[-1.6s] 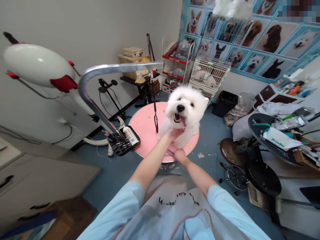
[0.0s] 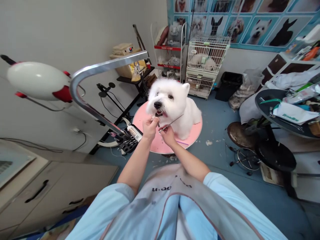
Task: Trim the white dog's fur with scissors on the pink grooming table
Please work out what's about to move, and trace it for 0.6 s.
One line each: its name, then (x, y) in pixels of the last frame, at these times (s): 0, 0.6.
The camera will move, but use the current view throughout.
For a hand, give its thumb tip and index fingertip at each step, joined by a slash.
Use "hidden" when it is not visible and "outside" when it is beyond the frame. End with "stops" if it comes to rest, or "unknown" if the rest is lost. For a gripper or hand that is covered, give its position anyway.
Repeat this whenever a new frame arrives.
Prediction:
silver grooming scissors: (170, 123) (192, 118)
right hand: (159, 130)/(163, 127) (180, 116)/(180, 120)

